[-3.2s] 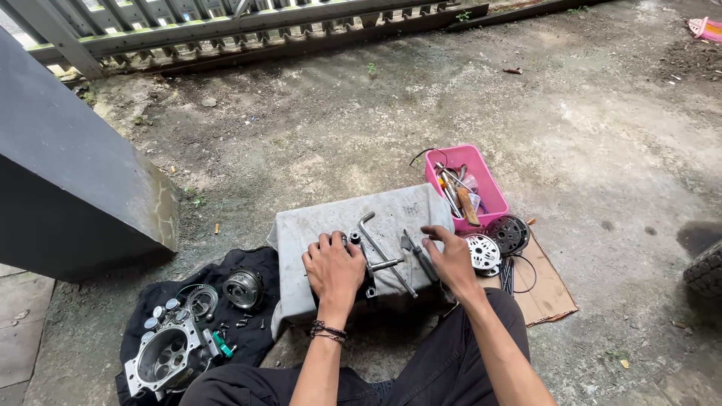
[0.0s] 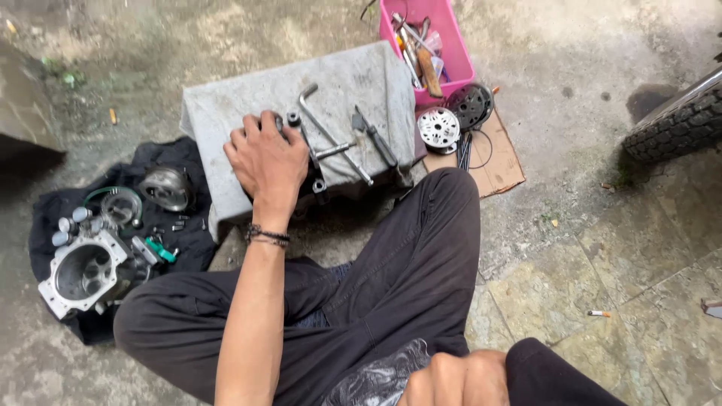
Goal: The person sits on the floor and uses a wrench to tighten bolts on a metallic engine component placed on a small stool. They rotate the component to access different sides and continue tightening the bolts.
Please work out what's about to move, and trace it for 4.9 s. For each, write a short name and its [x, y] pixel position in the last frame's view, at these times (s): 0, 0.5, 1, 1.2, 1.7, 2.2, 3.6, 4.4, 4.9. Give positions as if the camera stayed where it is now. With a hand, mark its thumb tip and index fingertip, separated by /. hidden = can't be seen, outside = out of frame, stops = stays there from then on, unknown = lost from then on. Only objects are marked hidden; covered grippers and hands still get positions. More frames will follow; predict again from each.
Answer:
left hand: [287, 129]/[276, 124] [294, 127]/[284, 120] [294, 135]/[277, 125] [287, 131]/[272, 121] [292, 132]/[275, 124] [289, 131]/[278, 122] [601, 241]/[581, 218] [572, 257]/[575, 255] [471, 276]/[481, 250]

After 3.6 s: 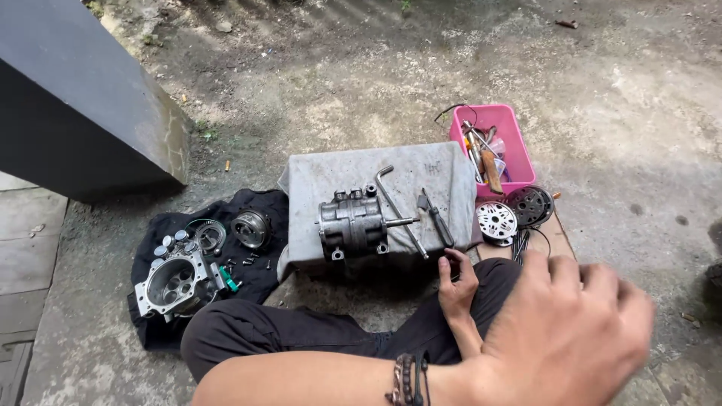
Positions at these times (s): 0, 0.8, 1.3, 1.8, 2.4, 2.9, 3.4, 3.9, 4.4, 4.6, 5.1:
gray metal engine component with shaft: [352, 224] [352, 224] [352, 224] [352, 224] [352, 224] [352, 224] [352, 224] [352, 224] [369, 210] [368, 202] [359, 198]
left hand: [625, 312]/[609, 291] [624, 353]/[626, 351] [510, 326]/[521, 306] unknown
right hand: [439, 240]/[447, 227] [443, 268]/[449, 259] [446, 260]/[453, 252] [445, 260]/[452, 252] [445, 258]/[448, 251] [445, 259]/[446, 250] [387, 229]/[387, 234] [388, 214]/[381, 232] [403, 217]/[384, 223] [402, 212]/[393, 214] [392, 209]/[391, 192]

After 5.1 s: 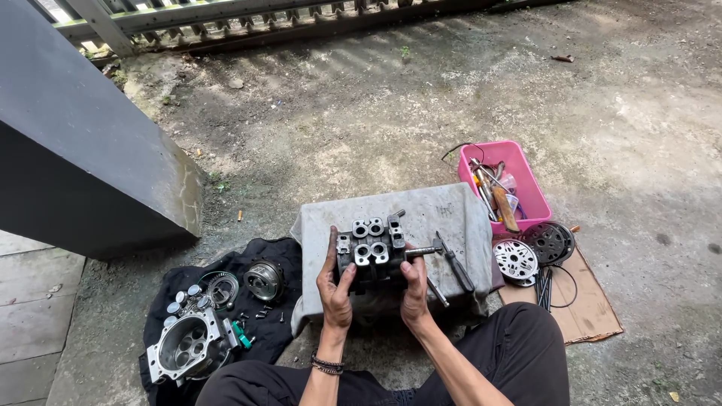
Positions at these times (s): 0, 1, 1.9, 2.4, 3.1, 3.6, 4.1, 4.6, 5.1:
gray metal engine component with shaft: [371, 251] [381, 273] [375, 274] [373, 273] [376, 275] [379, 270] [374, 249] stops
left hand: [355, 264]/[336, 229] [363, 291]/[344, 269] [345, 304]/[340, 279] [360, 293]/[342, 278] [356, 294]/[346, 279] [356, 293]/[351, 286] [348, 251]/[343, 260] [350, 262]/[344, 253] [356, 253]/[345, 260]
right hand: [406, 262]/[404, 241] [404, 282]/[402, 261] [404, 280]/[404, 275] [402, 279]/[404, 275] [403, 277]/[407, 276] [406, 270]/[412, 279] [398, 239]/[407, 258] stops

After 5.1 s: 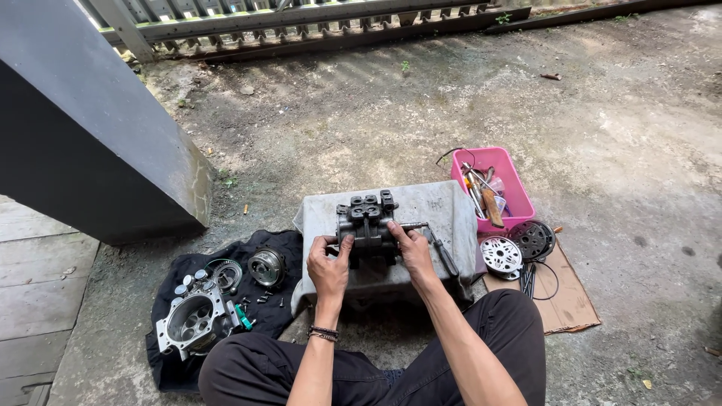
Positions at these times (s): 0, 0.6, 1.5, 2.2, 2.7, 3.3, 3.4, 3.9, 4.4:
gray metal engine component with shaft: [367, 228] [367, 228] [369, 234] [368, 246] [370, 253] [369, 248] [369, 251] stops
left hand: [352, 235]/[343, 243] [345, 241]/[342, 241] [330, 242]/[330, 242] [340, 241]/[339, 238] [344, 245]/[344, 252] [344, 253]/[351, 253] [345, 256]/[352, 256] [345, 266]/[351, 270] [353, 265]/[353, 267]
right hand: [390, 222]/[397, 241] [390, 226]/[398, 243] [395, 240]/[403, 253] [395, 261]/[401, 261] [395, 268]/[401, 262] [386, 283]/[395, 237] [388, 283]/[396, 238] [393, 286]/[396, 239] [410, 278]/[401, 236]

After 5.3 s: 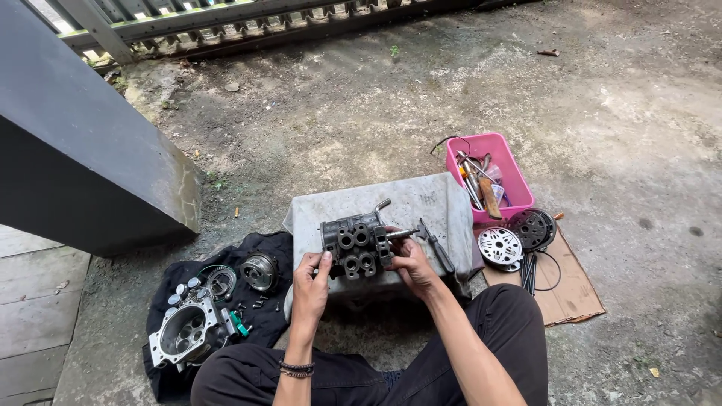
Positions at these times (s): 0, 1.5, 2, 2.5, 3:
left hand: [329, 254]/[337, 263] [331, 230]/[332, 245] [330, 240]/[331, 247] [344, 257]/[319, 245] [360, 279]/[363, 261]
right hand: [385, 272]/[382, 229] [376, 252]/[381, 225] [377, 262]/[382, 226] [376, 271]/[381, 230] [385, 273]/[383, 232]

